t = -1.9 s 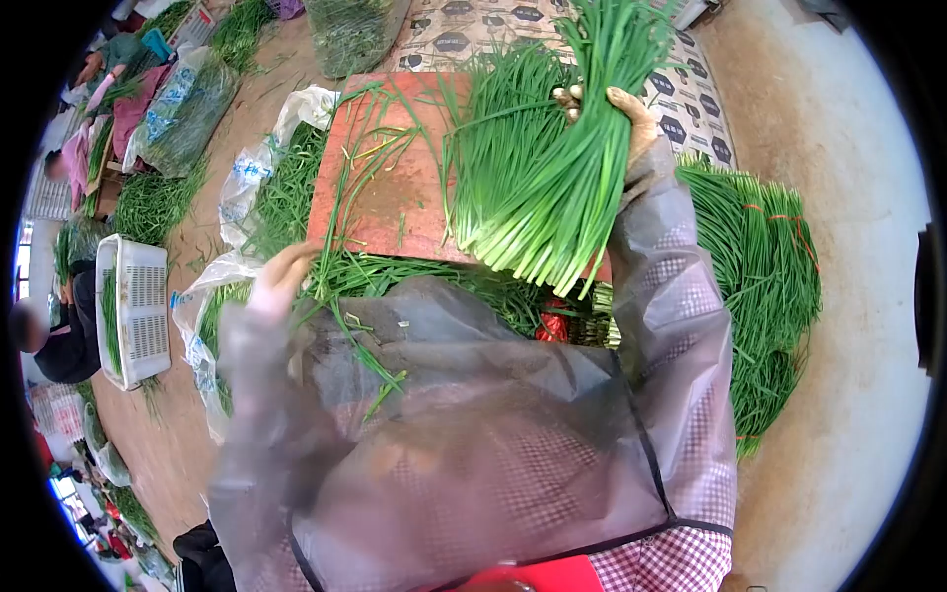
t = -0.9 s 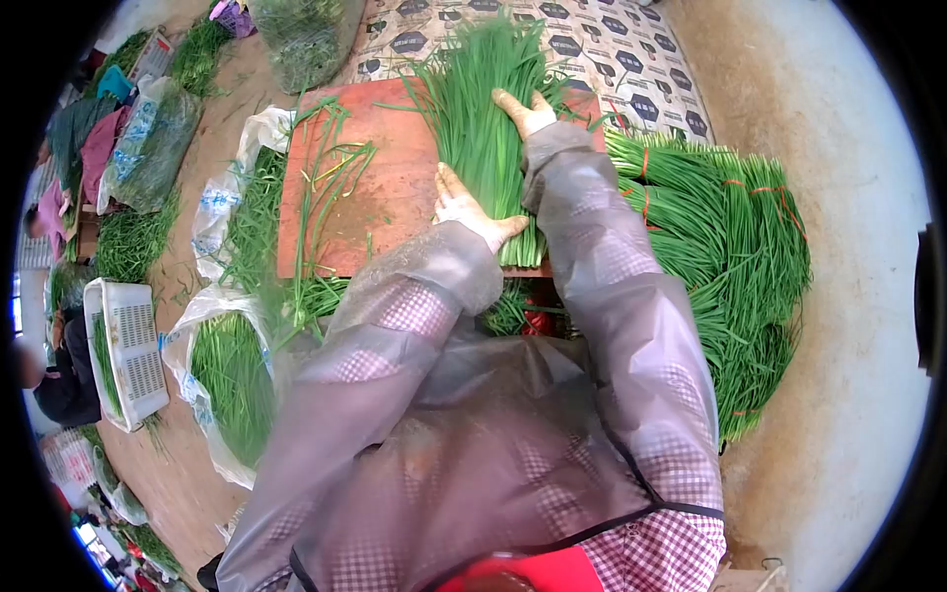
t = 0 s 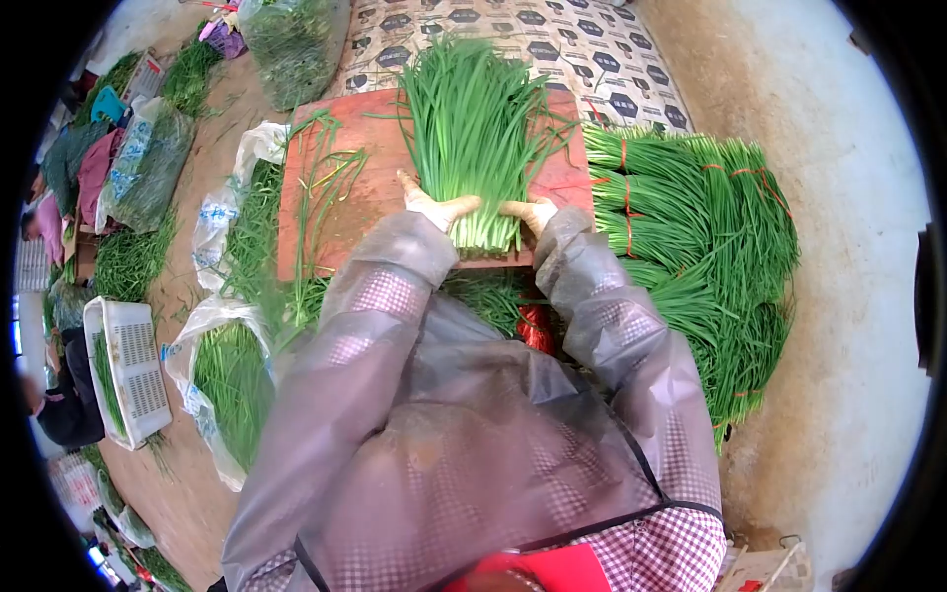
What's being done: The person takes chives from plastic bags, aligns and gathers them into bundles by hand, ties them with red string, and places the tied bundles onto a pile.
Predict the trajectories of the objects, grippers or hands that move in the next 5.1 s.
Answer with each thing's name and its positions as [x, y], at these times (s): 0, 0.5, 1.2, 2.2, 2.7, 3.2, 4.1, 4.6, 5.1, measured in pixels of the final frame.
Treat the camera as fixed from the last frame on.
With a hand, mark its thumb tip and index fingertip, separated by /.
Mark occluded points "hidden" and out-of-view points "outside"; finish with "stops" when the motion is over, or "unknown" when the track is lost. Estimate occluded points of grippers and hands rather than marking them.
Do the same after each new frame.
small bunch of green chives: hidden hidden hidden [521, 171] [534, 170] [543, 164] [537, 160] [533, 183] [533, 183]
red tying string: hidden hidden hidden hidden hidden hidden hidden [517, 191] [507, 128]
left hand: [473, 199]/[400, 177] [486, 213]/[401, 164] [484, 214]/[403, 162] unknown
right hand: [499, 209]/[497, 208] [504, 207]/[498, 199] [488, 220]/[521, 175] [521, 226]/[556, 165] [539, 223]/[564, 157] [510, 201]/[509, 184] [522, 215]/[519, 205] [530, 183]/[531, 192] [533, 144]/[512, 136]

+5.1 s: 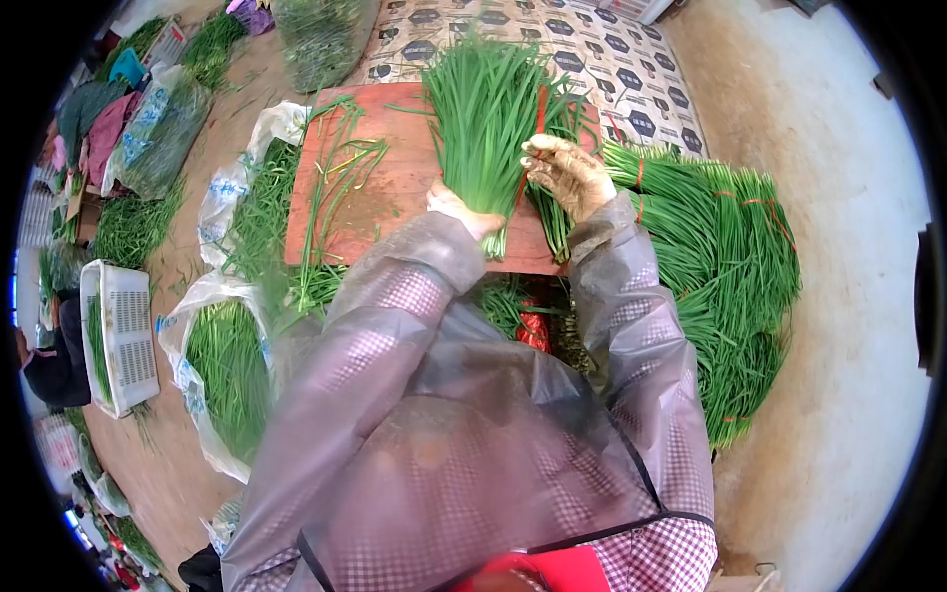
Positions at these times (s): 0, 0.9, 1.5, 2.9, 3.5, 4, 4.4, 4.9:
large bundle of green chives: [484, 145] [498, 127] [487, 129] [491, 138] [485, 137] stops
red tying string: [536, 136] hidden hidden [432, 180] [444, 165] [456, 152] [448, 158] [437, 141]
left hand: [496, 220]/[432, 179] [496, 217]/[443, 181] [470, 207]/[453, 178] [415, 175]/[418, 169] [426, 166]/[428, 157] [446, 219]/[441, 222] [437, 211]/[431, 206] [496, 216]/[446, 164]
right hand: [560, 155]/[539, 144] [449, 158]/[441, 148] [452, 165]/[451, 156] [443, 181]/[447, 170] [449, 158]/[445, 158] [448, 149]/[443, 150] [443, 155]/[441, 157] [436, 150]/[436, 150]

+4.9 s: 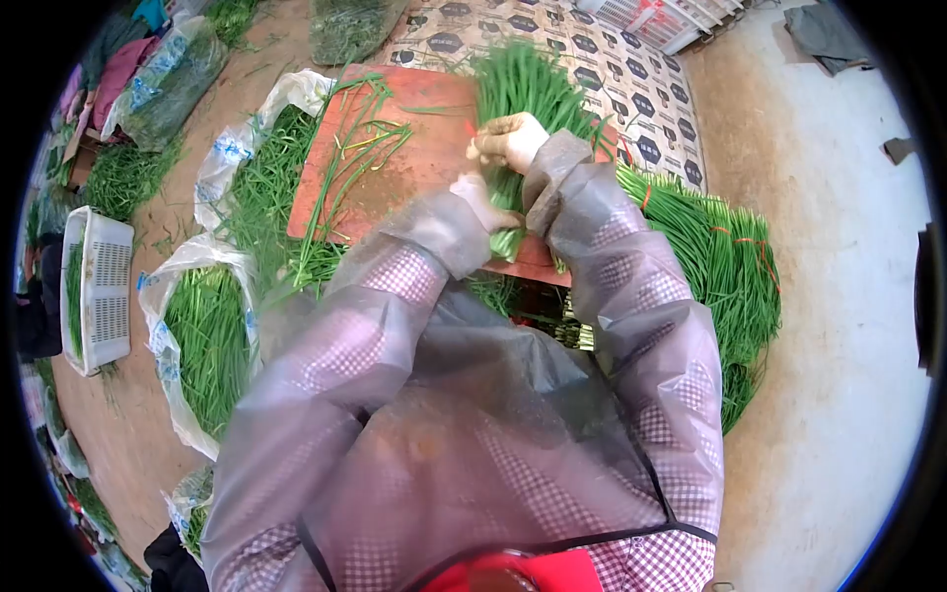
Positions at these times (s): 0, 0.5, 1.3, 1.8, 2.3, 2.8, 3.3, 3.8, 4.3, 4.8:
large bundle of green chives: [516, 145] [528, 139] [510, 139] [516, 151] [518, 141] [519, 142] [505, 138] [297, 119] [188, 212] [198, 260]
red tying string: [473, 136] hidden hidden [478, 214] [508, 177] [482, 207] [509, 177] [282, 222] [179, 377] [207, 427]
left hand: [515, 219]/[472, 160] [495, 218]/[461, 135] [464, 211]/[450, 135] [463, 209]/[457, 139] [463, 177]/[456, 135] [462, 202]/[449, 140] [462, 178]/[447, 138] [283, 207]/[321, 187] [209, 307]/[248, 265] [209, 367]/[247, 346]
right hand: [471, 145]/[469, 145] [478, 132]/[471, 126] [479, 173]/[465, 171] [474, 264]/[467, 272] [476, 168]/[467, 159] [452, 256]/[442, 247] [546, 234]/[603, 203] [524, 227]/[555, 172] [253, 357]/[251, 354] [285, 370]/[314, 280]

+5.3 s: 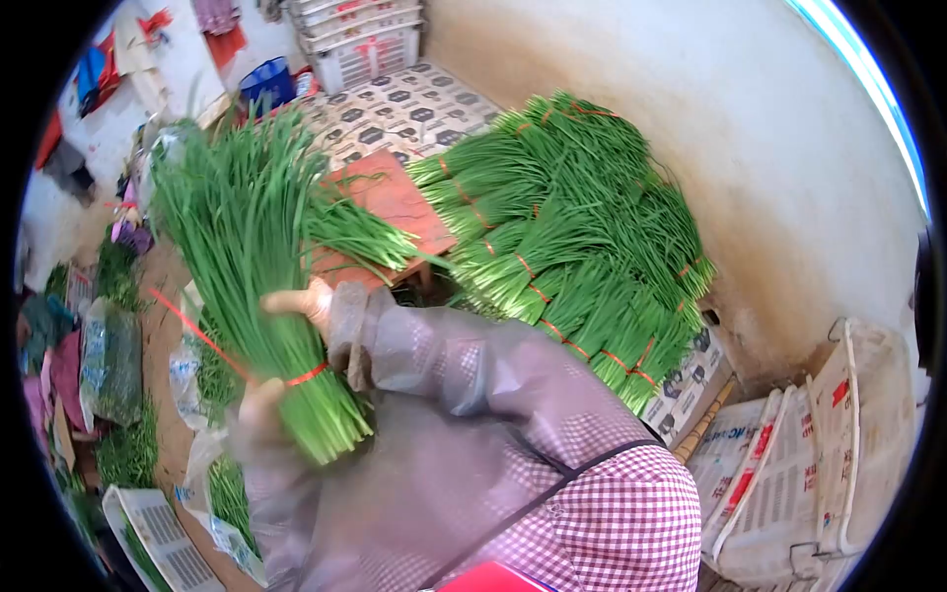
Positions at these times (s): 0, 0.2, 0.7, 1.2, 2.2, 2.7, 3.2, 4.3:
large bundle of green chives: [263, 289] [308, 249] [450, 151] [659, 158] [607, 183] stops
small bunch of green chives: [355, 232] [355, 232] [355, 232] [355, 232] [355, 232] [317, 225] [266, 305] [201, 380]
red tying string: [296, 379] [318, 339] [513, 216] [724, 198] [697, 287] [697, 287] [697, 287] hidden
left hand: [274, 385]/[283, 334] [282, 343]/[296, 320] [375, 254]/[388, 226] [250, 300]/[263, 287] [241, 374]/[246, 354] [234, 380]/[240, 364] [305, 309]/[318, 311] [209, 373]/[213, 352]
right hand: [269, 300]/[253, 293] [290, 257]/[283, 258] [453, 164]/[466, 149] [672, 185]/[684, 152] [465, 216]/[463, 209] [344, 268]/[364, 213] [309, 363]/[309, 307] [478, 361]/[477, 359]

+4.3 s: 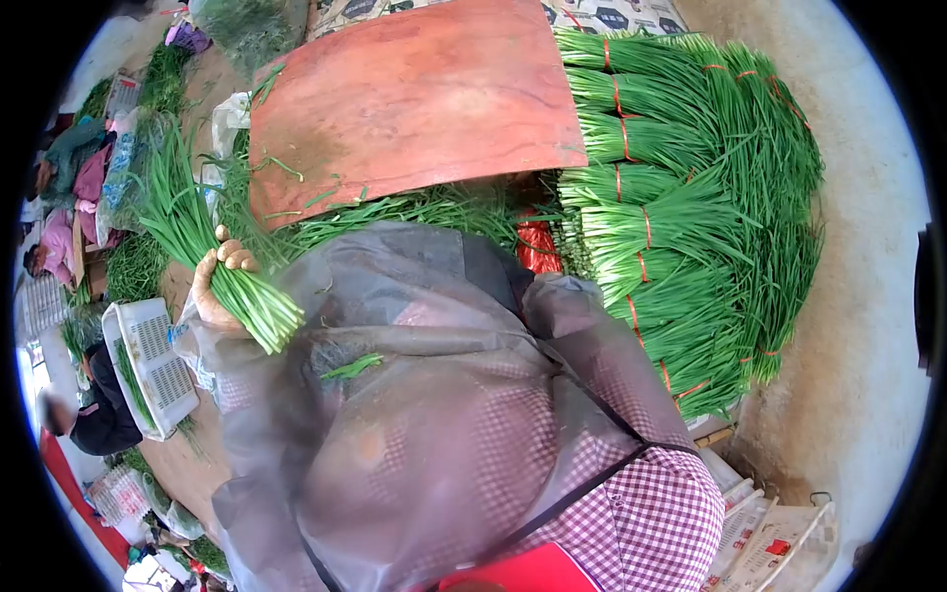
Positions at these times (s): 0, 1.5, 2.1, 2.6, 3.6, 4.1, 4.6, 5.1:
small bunch of green chives: [207, 249] [174, 313] [186, 346] [191, 351] [204, 43] outside outside [459, 30]
left hand: [211, 259]/[222, 226] [186, 306]/[190, 281] [197, 342]/[199, 319] [204, 355]/[203, 330] [257, 70]/[238, 43] [349, 52]/[306, 15] [422, 141]/[390, 99] [425, 120]/[428, 87]
right hand: [537, 283]/[537, 277] [455, 120]/[455, 114] [509, 245]/[511, 245] [689, 87]/[667, 84] [180, 129]/[205, 38] [301, 12]/outside outside [435, 42]/[439, 45]

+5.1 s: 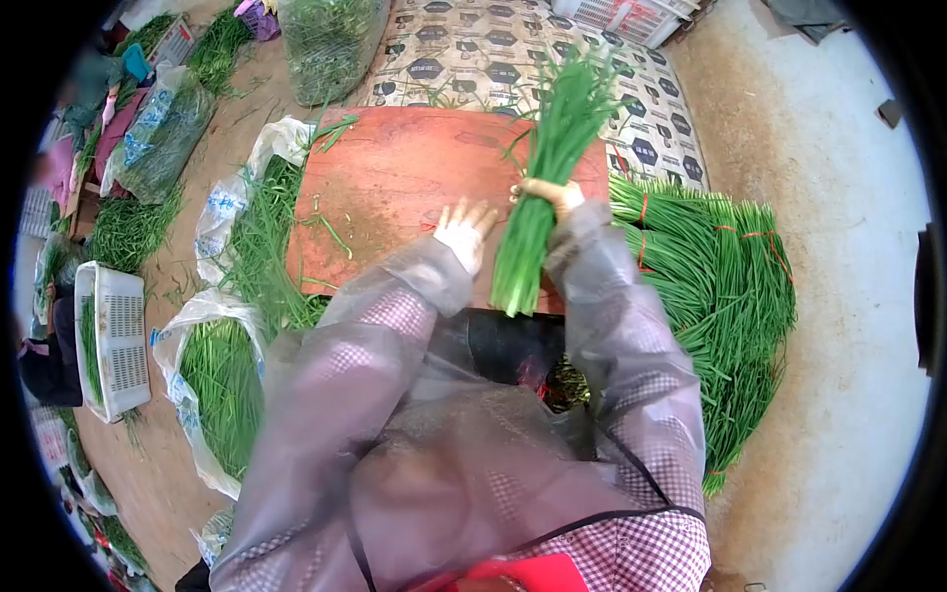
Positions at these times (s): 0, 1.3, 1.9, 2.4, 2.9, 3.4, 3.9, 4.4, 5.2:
small bunch of green chives: [550, 178] [516, 181] stops
thick bunch of untrimmed chives: hidden [257, 396] [257, 396] [257, 396] [257, 396] [254, 395] [257, 396] [261, 393] [230, 366]
left hand: [484, 244]/[496, 212] [260, 430]/[260, 427] [216, 408]/[208, 399] [175, 393]/[153, 385] [252, 383]/[218, 365] [265, 391]/[237, 371] [269, 390]/[237, 371] [265, 397]/[242, 377] [226, 390]/[215, 386]
right hand: [527, 181]/[523, 179] [266, 354]/[256, 343] [228, 366]/[230, 360] [219, 338]/[209, 334] [249, 350]/[244, 347] [241, 354]/[241, 346] [236, 366]/[243, 350] [235, 365]/[243, 352] [192, 313]/[201, 337]

